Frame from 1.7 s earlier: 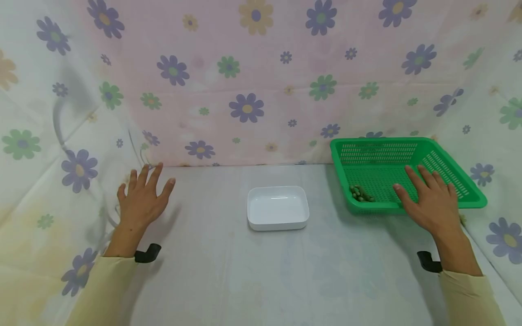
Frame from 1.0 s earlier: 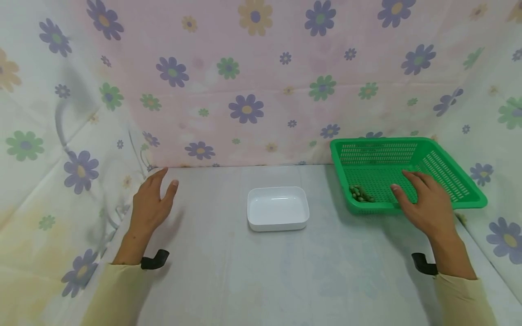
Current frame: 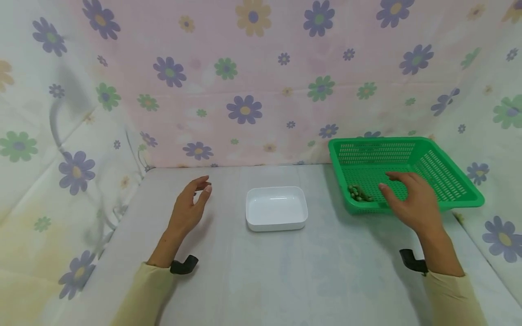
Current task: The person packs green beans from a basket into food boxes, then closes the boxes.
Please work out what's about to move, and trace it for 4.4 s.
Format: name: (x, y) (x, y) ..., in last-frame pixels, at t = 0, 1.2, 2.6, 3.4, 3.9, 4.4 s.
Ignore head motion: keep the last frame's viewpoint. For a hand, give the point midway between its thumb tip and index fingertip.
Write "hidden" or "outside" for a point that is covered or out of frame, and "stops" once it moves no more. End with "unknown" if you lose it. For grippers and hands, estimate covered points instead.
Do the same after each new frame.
green bean: hidden hidden (360, 190) (369, 187) (369, 172) (360, 161)
left hand: (204, 182) (246, 203) (248, 209) stops
right hand: (379, 180) (360, 186) (356, 188) (362, 175) (363, 162) (352, 157)

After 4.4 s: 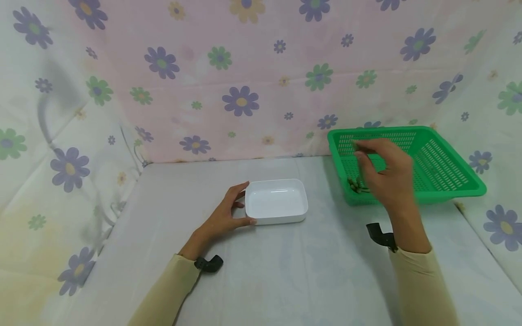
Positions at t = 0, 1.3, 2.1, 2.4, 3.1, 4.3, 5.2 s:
green bean: (360, 153) (286, 180) (270, 188) (271, 192) (270, 194) (274, 205) (274, 205)
right hand: (351, 148) (273, 169) (259, 186) (258, 191) (261, 194) (285, 182) (348, 164)

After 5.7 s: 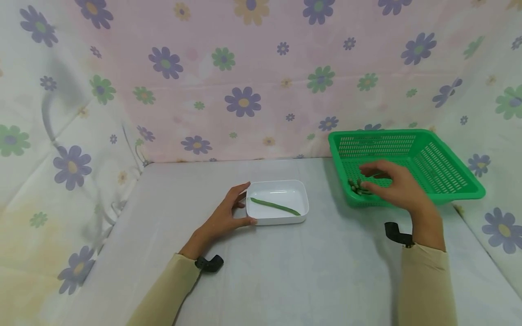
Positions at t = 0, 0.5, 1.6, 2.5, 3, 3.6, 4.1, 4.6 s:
green bean: hidden (359, 185) (362, 180) (349, 165) (329, 158) (290, 165) (270, 178) (271, 192)
right hand: (355, 177) (354, 185) (355, 175) (340, 163) (322, 163) (283, 169) (263, 180) (261, 191)

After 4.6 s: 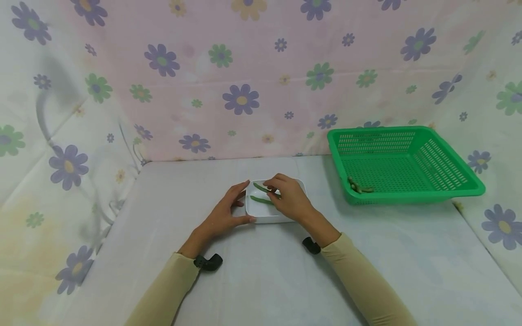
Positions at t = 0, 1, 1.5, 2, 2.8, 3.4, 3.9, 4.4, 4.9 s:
green bean: (270, 190) (275, 200) stops
green bean: hidden hidden hidden hidden hidden (356, 181) (360, 178) (362, 171) (360, 162)
right hand: (260, 189) (289, 180) (325, 166) (349, 171) (348, 178) (350, 179) (351, 172) (353, 163) (349, 156)

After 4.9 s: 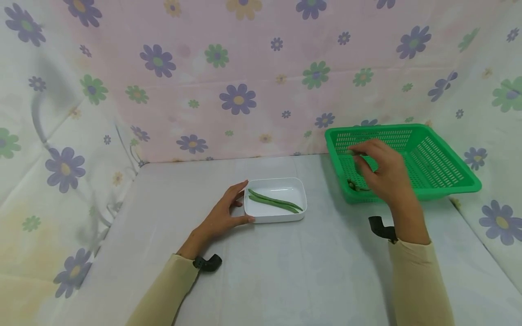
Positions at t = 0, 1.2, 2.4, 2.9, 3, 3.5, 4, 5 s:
green bean: (356, 160) (299, 170) (268, 190) (273, 198) stops
right hand: (346, 155) (289, 163) (261, 190) (264, 192) (264, 194) (273, 187) (315, 164) (349, 180)

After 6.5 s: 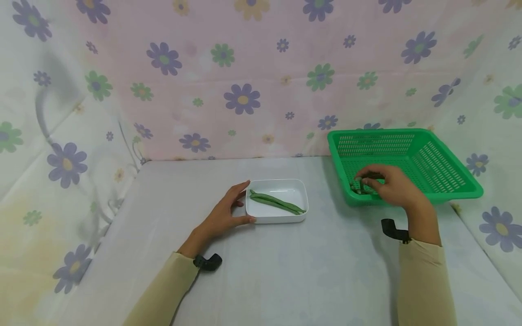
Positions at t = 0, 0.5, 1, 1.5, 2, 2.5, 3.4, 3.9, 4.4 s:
green bean: (361, 185) (363, 174) (353, 161) (316, 163) (283, 175) (273, 186) (275, 199) stops
right hand: (353, 180) (352, 169) (343, 159) (308, 164) (275, 176) (264, 186) (269, 195) (278, 189) (312, 170)

